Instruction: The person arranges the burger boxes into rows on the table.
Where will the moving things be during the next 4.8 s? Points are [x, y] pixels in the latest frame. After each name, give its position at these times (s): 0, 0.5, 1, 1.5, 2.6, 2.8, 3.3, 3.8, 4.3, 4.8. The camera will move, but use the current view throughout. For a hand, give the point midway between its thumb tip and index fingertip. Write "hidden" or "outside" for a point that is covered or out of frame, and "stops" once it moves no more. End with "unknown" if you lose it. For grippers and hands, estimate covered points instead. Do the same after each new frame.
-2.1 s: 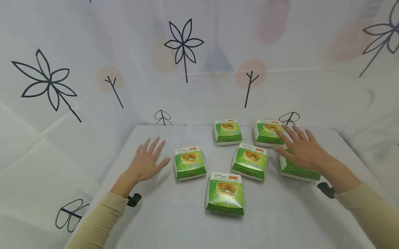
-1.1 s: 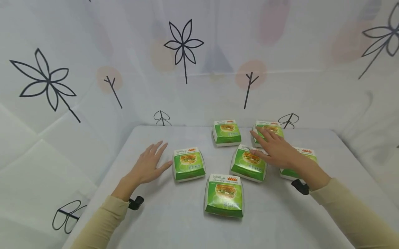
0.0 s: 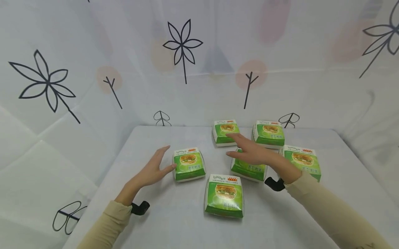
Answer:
right hand: [232, 143] [221, 143] [210, 147] [201, 150] [203, 151] [202, 151] [205, 155] [203, 153] [204, 156] [205, 160]

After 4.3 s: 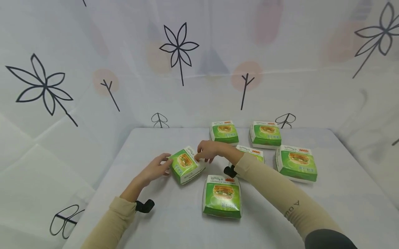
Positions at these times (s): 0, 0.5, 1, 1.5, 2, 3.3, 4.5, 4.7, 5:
right hand: [201, 157] [203, 161] [199, 149] [200, 154] [198, 152] [201, 155] [203, 161] stops

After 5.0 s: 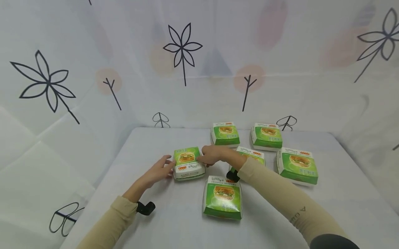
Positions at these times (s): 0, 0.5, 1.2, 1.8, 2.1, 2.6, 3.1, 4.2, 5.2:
green and white burger box: [188, 163] [188, 162] [189, 152] [189, 147] [190, 145] [191, 141] [190, 138] [189, 133] [186, 134]
left hand: [178, 159] [181, 160] [183, 150] [182, 144] [183, 142] [184, 139] [183, 135] [183, 131] [180, 131]
right hand: [207, 163] [207, 165] [205, 156] [204, 150] [205, 148] [206, 144] [205, 141] [203, 138] [201, 139]

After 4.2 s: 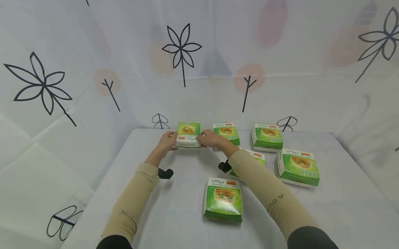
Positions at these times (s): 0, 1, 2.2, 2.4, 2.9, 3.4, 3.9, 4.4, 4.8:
left hand: [182, 132] [179, 133] [170, 137] [173, 143] [178, 159] [193, 167] [205, 176] [211, 182] [217, 186]
right hand: [203, 139] [201, 141] [213, 140] [219, 143] [233, 154] [238, 165] [240, 174] [238, 180] [238, 186]

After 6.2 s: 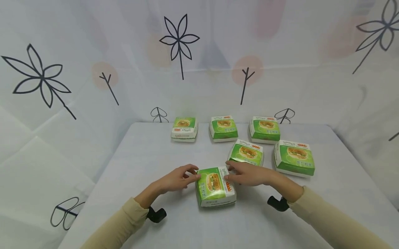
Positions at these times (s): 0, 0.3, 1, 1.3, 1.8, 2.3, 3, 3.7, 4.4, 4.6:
green and white burger box: [216, 186] [215, 186] [213, 187] [213, 187] [213, 186] [213, 185] [212, 184] [210, 180] [204, 173] [201, 172]
left hand: [206, 174] [206, 175] [203, 182] [202, 177] [202, 179] [202, 174] [205, 173] [203, 170] [197, 163] [194, 161]
right hand: [230, 172] [227, 174] [227, 174] [229, 180] [227, 176] [231, 181] [231, 184] [226, 178] [220, 171] [218, 169]

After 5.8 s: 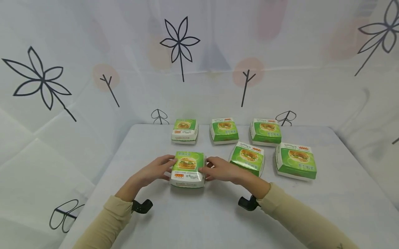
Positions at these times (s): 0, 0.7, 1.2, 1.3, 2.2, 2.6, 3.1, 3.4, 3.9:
green and white burger box: [188, 169] [182, 169] [180, 168] stops
left hand: [182, 159] [177, 159] [175, 158] [175, 158] [174, 159] [173, 159] [172, 159] [170, 156] [172, 149]
right hand: [206, 167] [200, 168] [197, 167] [197, 167] [195, 168] [195, 168] [195, 168] [197, 167] [208, 165]

